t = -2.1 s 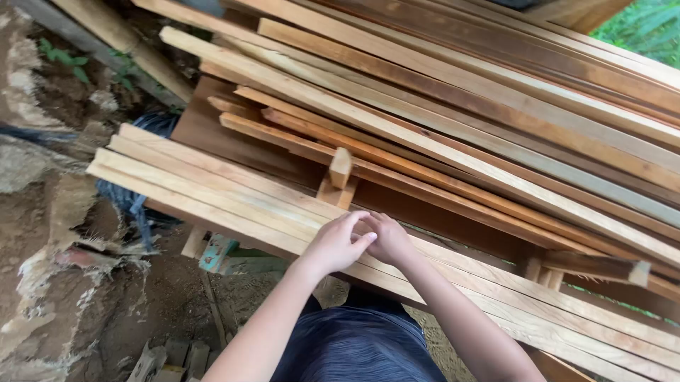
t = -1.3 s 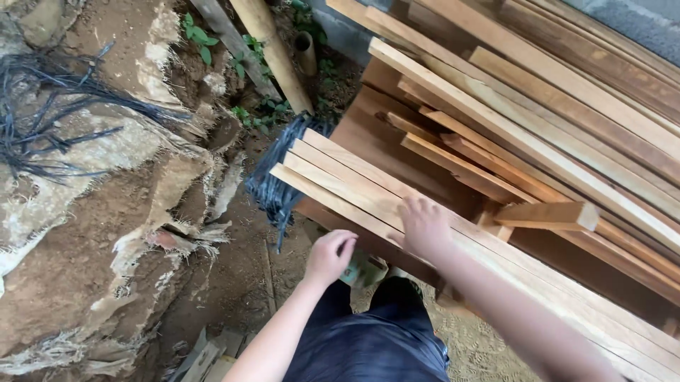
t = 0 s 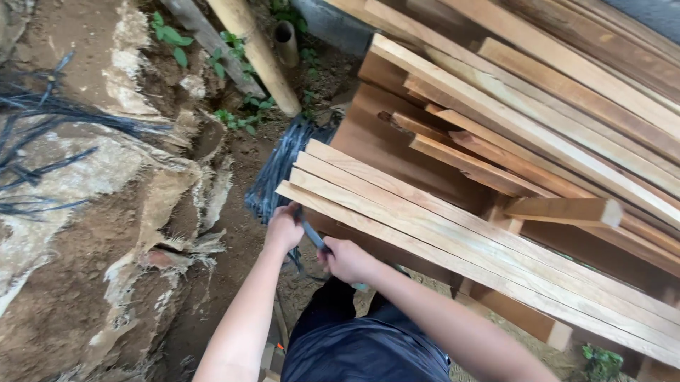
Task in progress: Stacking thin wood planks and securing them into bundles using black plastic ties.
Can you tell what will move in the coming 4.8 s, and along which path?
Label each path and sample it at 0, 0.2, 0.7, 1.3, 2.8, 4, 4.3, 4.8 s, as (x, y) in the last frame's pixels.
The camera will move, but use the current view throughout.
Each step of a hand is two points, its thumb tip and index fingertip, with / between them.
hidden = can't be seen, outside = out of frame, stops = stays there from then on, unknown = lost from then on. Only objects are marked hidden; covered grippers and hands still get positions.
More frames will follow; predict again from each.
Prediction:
black plastic tie: (313, 237) (385, 225) (467, 192) (472, 260) (491, 293) (495, 226) (490, 226) (491, 221)
left hand: (301, 223)/(301, 206) (305, 228)/(298, 217) (386, 246)/(380, 242) (413, 250)/(413, 247) (462, 302)/(459, 290) (512, 245)/(502, 247) (509, 239)/(509, 243) (495, 233)/(486, 236)
right hand: (326, 257)/(323, 262) (391, 233)/(384, 236) (461, 196)/(455, 184) (449, 193)/(452, 206) (527, 264)/(508, 250) (511, 241)/(503, 243) (497, 241)/(484, 231) (498, 245)/(493, 235)

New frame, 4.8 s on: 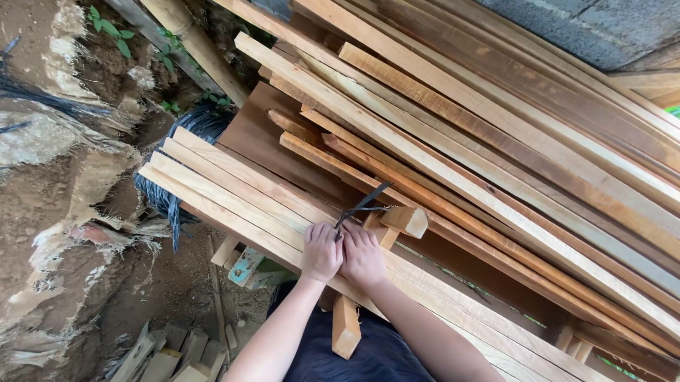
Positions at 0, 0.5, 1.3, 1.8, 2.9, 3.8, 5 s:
black plastic tie: (342, 221) (339, 217) (336, 213) (339, 253) (339, 237) (339, 224) (341, 226)
left hand: (345, 232)/(340, 236) (342, 230)/(341, 235) (344, 225)/(349, 218) (353, 281)/(359, 272) (337, 264)/(333, 256) (353, 226)/(351, 225) (348, 220)/(344, 235)
right hand: (338, 244)/(340, 234) (341, 239)/(342, 235) (341, 235)/(343, 230) (339, 257)/(343, 241) (343, 236)/(345, 244) (346, 237)/(342, 235) (355, 214)/(349, 221)

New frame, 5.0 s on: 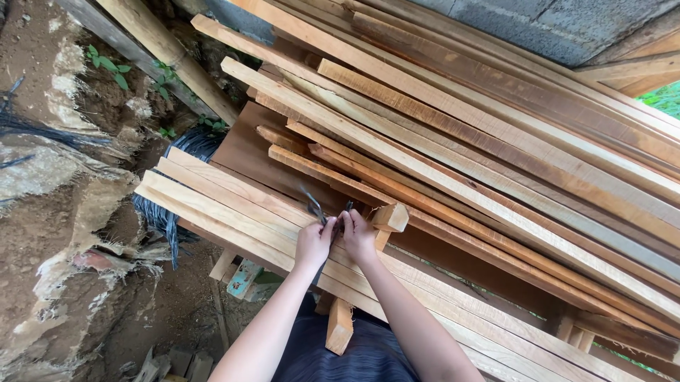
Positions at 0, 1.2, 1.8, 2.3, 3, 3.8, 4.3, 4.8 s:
left hand: (337, 220)/(335, 235) (338, 233)/(338, 228) (339, 232)/(336, 220) (343, 233)/(342, 232) (339, 235)/(338, 233) (333, 229)/(334, 228) (335, 222)/(336, 221) (333, 222)/(338, 233)
right hand: (345, 214)/(340, 222) (340, 227)/(340, 235) (346, 223)/(340, 232) (343, 220)/(338, 226) (343, 235)/(337, 232) (340, 233)/(333, 228) (349, 217)/(344, 225) (345, 215)/(337, 225)

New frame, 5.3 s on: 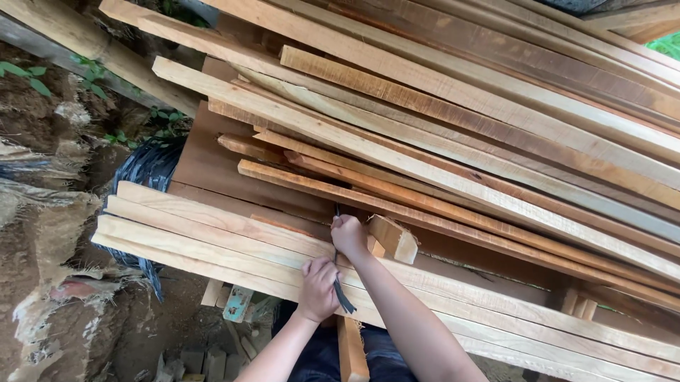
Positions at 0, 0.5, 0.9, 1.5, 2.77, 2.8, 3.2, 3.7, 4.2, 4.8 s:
left hand: (343, 273)/(340, 275) (339, 279)/(308, 251) (333, 249)/(334, 246) (344, 253)/(340, 265) (341, 264)/(344, 267) (337, 264)/(343, 265) (337, 275)/(323, 250) (337, 249)/(339, 244) (341, 252)/(339, 255) (342, 267)/(330, 271)
right hand: (337, 220)/(335, 230) (341, 216)/(339, 222) (341, 214)/(339, 216) (342, 213)/(339, 217) (339, 235)/(341, 245) (339, 235)/(340, 246) (339, 235)/(339, 243) (340, 234)/(339, 246) (347, 248)/(340, 239) (349, 245)/(338, 242)

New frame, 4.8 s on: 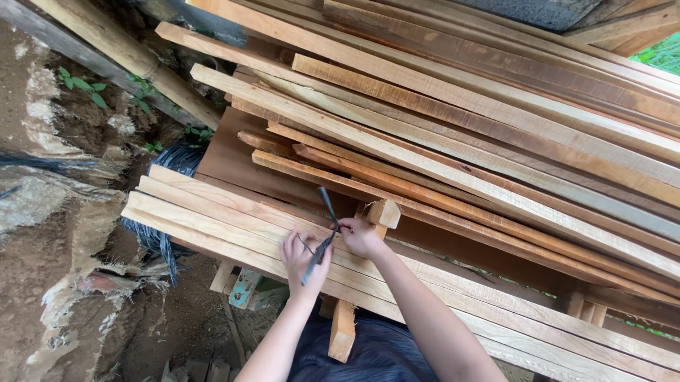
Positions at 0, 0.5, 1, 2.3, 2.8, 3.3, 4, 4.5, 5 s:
black plastic tie: (331, 236) (328, 234) (325, 229) (328, 220) (329, 220) (332, 233) (322, 230) (325, 230) (328, 234)
left hand: (334, 245)/(322, 248) (326, 251)/(325, 252) (324, 253)/(323, 244) (338, 227)/(335, 224) (332, 220)/(335, 223) (335, 238)/(335, 234) (332, 231)/(332, 230) stops
right hand: (343, 230)/(333, 228) (339, 230)/(335, 226) (339, 209)/(334, 209) (335, 217)/(329, 223) (335, 217)/(332, 225) (335, 215)/(330, 222) (333, 233)/(326, 229) (339, 234)/(335, 232) (347, 237)/(343, 238)

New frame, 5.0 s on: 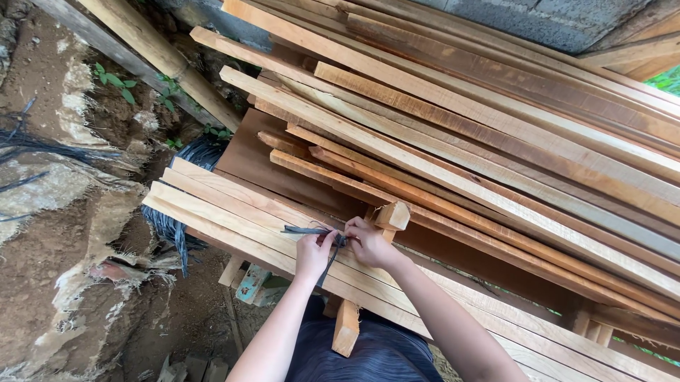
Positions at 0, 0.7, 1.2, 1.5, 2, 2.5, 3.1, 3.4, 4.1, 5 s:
black plastic tie: (335, 239) (336, 236) (341, 235) (340, 248) (334, 251) (335, 229) (339, 237) (341, 245) (338, 238) (349, 243)
left hand: (339, 233)/(336, 237) (335, 230)/(334, 236) (344, 239)/(345, 248) (344, 259)/(341, 267) (335, 258)/(327, 236) (341, 230)/(336, 235) (343, 243)/(342, 244) (340, 251)/(338, 258) (339, 238)/(339, 235) (347, 247)/(342, 255)
right hand: (352, 243)/(349, 243) (341, 235)/(342, 240) (344, 217)/(338, 228) (343, 218)/(338, 226) (343, 215)/(337, 224) (342, 217)/(336, 223) (347, 221)/(340, 226) (342, 222)/(341, 233) (346, 218)/(341, 227) (347, 229)/(341, 237)

